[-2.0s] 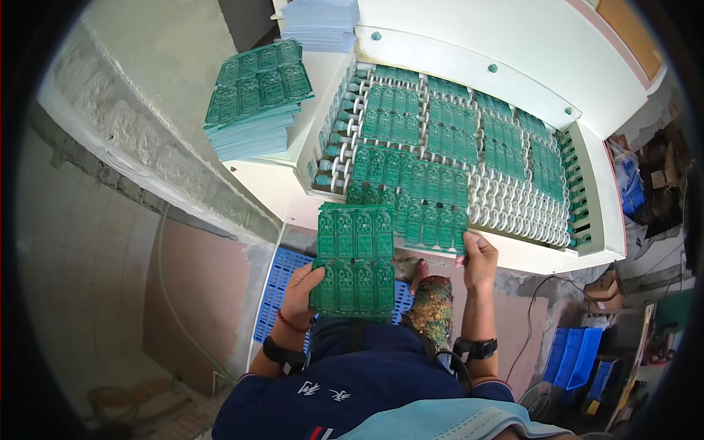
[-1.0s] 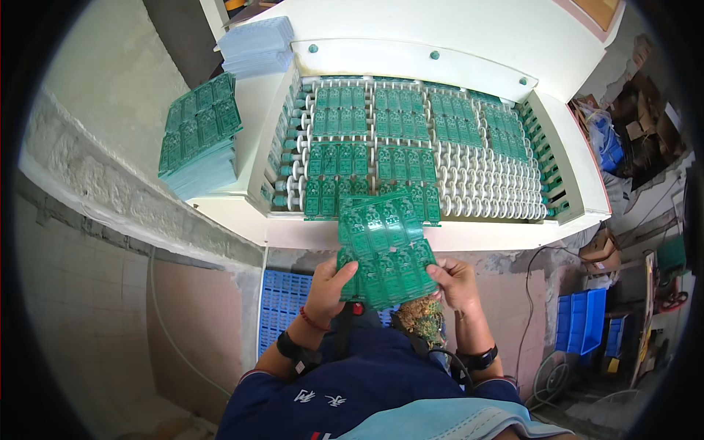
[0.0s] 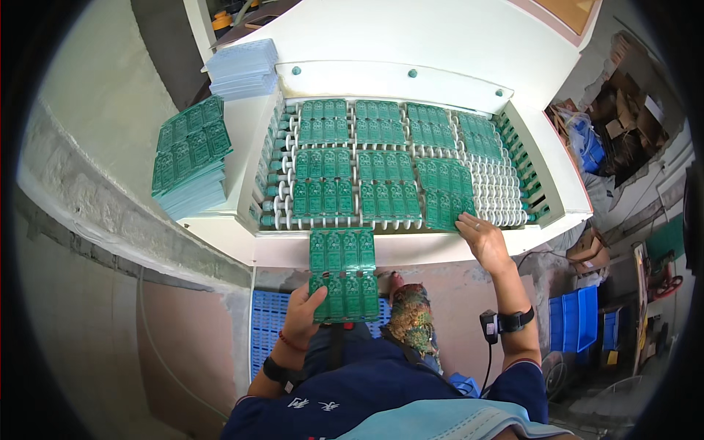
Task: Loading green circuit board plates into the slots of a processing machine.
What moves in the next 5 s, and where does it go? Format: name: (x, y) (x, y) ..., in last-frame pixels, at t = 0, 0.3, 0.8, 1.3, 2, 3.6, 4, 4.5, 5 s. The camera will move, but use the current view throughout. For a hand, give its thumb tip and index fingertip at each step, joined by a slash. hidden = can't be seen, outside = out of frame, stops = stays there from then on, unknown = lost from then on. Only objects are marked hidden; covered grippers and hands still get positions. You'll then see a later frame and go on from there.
stack of green circuit boards: (343, 275) (341, 275) (335, 278) (329, 277) (336, 246) hidden hidden hidden hidden
green circuit board: (445, 195) (446, 188) (446, 188) (442, 168) (426, 128) stops
green circuit board: hidden (466, 182) (497, 184) (472, 138) stops
green circuit board: hidden hidden hidden hidden hidden (452, 207) (415, 152) stops
stack of green circuit boards: hidden hidden hidden hidden hidden hidden hidden (200, 139) (346, 214)
left hand: (324, 291)/(335, 280) (320, 291)/(333, 282) (304, 291)/(322, 285) (298, 289)/(317, 284) (308, 285)/(326, 279) (265, 266)/(276, 258) (176, 225)/(146, 214) (206, 205)/(171, 190) (304, 265)/(322, 229)
right hand: (467, 238)/(464, 225) (501, 212)/(497, 202) (491, 219)/(493, 210) (441, 195)/(456, 192) (378, 276)/(379, 290) (501, 239)/(494, 245) (430, 200)/(422, 201) (228, 128)/(248, 138) (397, 222)/(385, 225)

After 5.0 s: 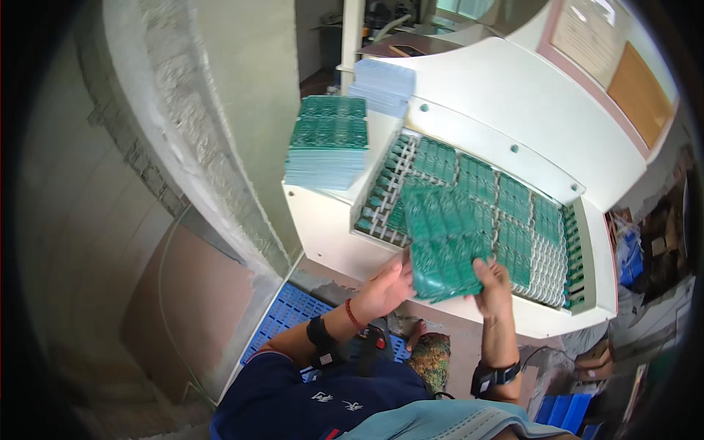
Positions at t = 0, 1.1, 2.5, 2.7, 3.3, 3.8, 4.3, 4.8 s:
stack of green circuit boards: (445, 242) (401, 284) (378, 285) (376, 287) (393, 275) (378, 278) (416, 280) (400, 284)
green circuit board: hidden (554, 259) (558, 220) stops
green circuit board: hidden hidden (473, 262) (435, 242) (440, 209) stops
green circuit board: hidden hidden hidden hidden (416, 269) (484, 207) stops
green circuit board: hidden hidden hidden hidden hidden (500, 258) (520, 225) (520, 225)
left hand: (401, 269)/(422, 246) (376, 298)/(387, 285) (345, 301)/(366, 285) (341, 305)/(361, 287) (370, 291)/(380, 276) (355, 290)/(363, 275) (393, 291)/(404, 277) (368, 282)/(388, 279)
right hand: (480, 262)/(467, 263) (563, 281)/(560, 285) (485, 304)/(480, 307) (444, 283)/(439, 286) (439, 303)/(437, 305) (517, 289)/(515, 291) (448, 320)/(444, 318) (565, 304)/(561, 305)

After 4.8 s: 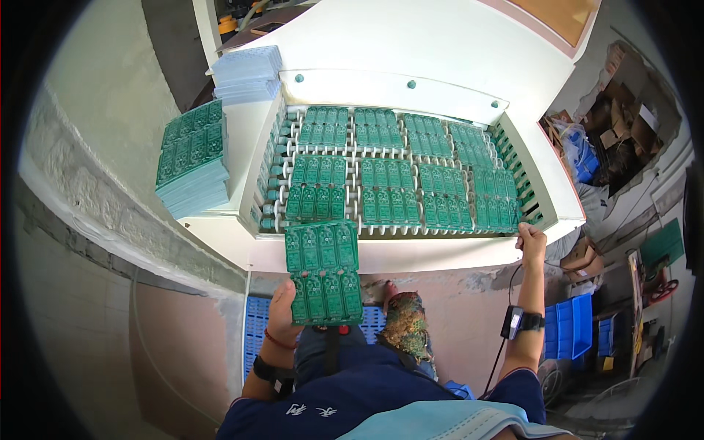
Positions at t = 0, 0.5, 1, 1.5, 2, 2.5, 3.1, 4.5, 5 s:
stack of green circuit boards: (324, 273) (334, 272) (339, 265) (333, 265) (338, 259) (337, 261) (305, 280) (332, 270) (340, 254)
green circuit board: (495, 200) (476, 183) stops
green circuit board: hidden hidden hidden hidden hidden hidden (321, 219) (315, 180) (315, 180)
green circuit board: hidden hidden hidden hidden hidden hidden hidden (397, 197) (373, 175)
left hand: (291, 283)/(309, 272) (302, 284)/(321, 274) (305, 286)/(331, 274) (315, 294)/(325, 277) (322, 291)/(329, 275) (314, 290)/(325, 277) (281, 313)/(293, 289) (294, 284)/(315, 269) (317, 282)/(330, 270)
right hand: (522, 226)/(518, 229) (390, 294)/(385, 289) (374, 300)/(369, 300) (371, 300)/(365, 291) (378, 296)/(381, 283) (385, 286)/(381, 285) (370, 244)/(364, 243) (394, 237)/(406, 214) (381, 287)/(381, 284)

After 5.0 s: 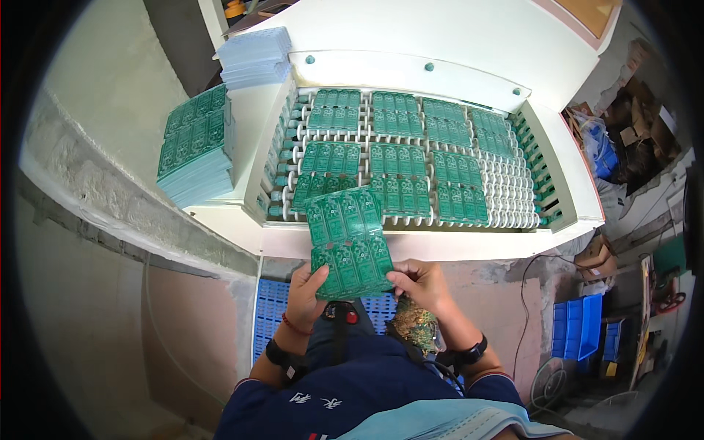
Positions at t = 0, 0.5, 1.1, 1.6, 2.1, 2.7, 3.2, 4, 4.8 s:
green circuit board: hidden (513, 190) (493, 172) (493, 172) (493, 172) (493, 172) (493, 172) hidden hidden
green circuit board: hidden hidden hidden hidden (320, 228) (321, 218) (320, 190) stops
green circuit board: hidden hidden hidden hidden (399, 234) (394, 217) (389, 147) stops
stack of green circuit boards: hidden hidden hidden hidden hidden hidden hidden (182, 139) (331, 226)
left hand: (325, 272)/(339, 259) (319, 275)/(335, 263) (318, 270)/(338, 261) (319, 282)/(338, 278) (289, 261)/(305, 258) (289, 249)/(306, 247) (265, 246)/(269, 239) (189, 178)/(170, 175) (295, 268)/(320, 225)
right hand: (391, 279)/(391, 276) (536, 213)/(536, 215) (387, 295)/(384, 294) (394, 280)/(391, 284) (441, 270)/(435, 273) (437, 252)/(430, 257) (468, 245)/(457, 246) (244, 117)/(263, 120) (404, 228)/(395, 227)

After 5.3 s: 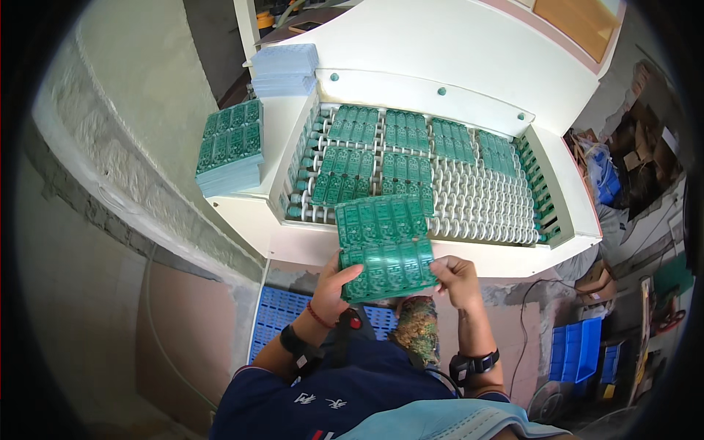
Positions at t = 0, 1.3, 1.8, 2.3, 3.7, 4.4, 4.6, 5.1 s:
stack of green circuit boards: (383, 249) (357, 268) (358, 268) (349, 267) (329, 263) (343, 260) (342, 265) (341, 266)
green circuit board: hidden (512, 192) (488, 172) stops
green circuit board: hidden hidden hidden hidden (400, 206) (394, 183) stops
green circuit board: hidden hidden hidden hidden hidden hidden (482, 204) (508, 202)
left hand: (359, 271)/(367, 248) (330, 293)/(346, 267) (338, 290)/(345, 268) (326, 291)/(332, 271) (312, 287)/(317, 267) (327, 281)/(332, 263) (324, 289)/(330, 269) (319, 291)/(328, 272)
right hand: (434, 265)/(431, 273) (531, 210)/(534, 210) (400, 283)/(398, 286) (398, 283)/(398, 288) (441, 232)/(444, 240) (495, 226)/(492, 236) (513, 225)/(516, 229) (490, 230)/(501, 214)

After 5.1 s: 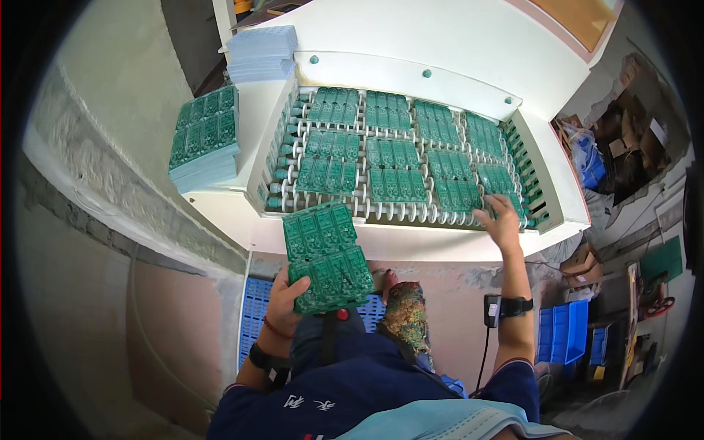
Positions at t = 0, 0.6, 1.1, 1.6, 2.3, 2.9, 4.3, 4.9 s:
stack of green circuit boards: (328, 258) (315, 263) (330, 266) (333, 253) (306, 268) (311, 259) (329, 262) (334, 260)
green circuit board: (500, 189) (496, 179) (498, 177) (473, 162) stops
green circuit board: hidden hidden hidden hidden (307, 199) (318, 173) stops
green circuit board: hidden hidden hidden hidden hidden (385, 201) (392, 173) (392, 173)
left hand: (306, 285)/(314, 265) (296, 288)/(302, 266) (302, 291)/(314, 267) (310, 280)/(318, 258) (283, 295)/(292, 267) (290, 280)/(300, 255) (303, 287)/(314, 261) (315, 286)/(321, 262)
right hand: (479, 216)/(490, 200) (488, 201)/(500, 185) (494, 202)/(512, 195) (392, 265)/(390, 268) (353, 232)/(350, 243) (424, 220)/(420, 229) (527, 225)/(528, 226) (382, 279)/(380, 285)

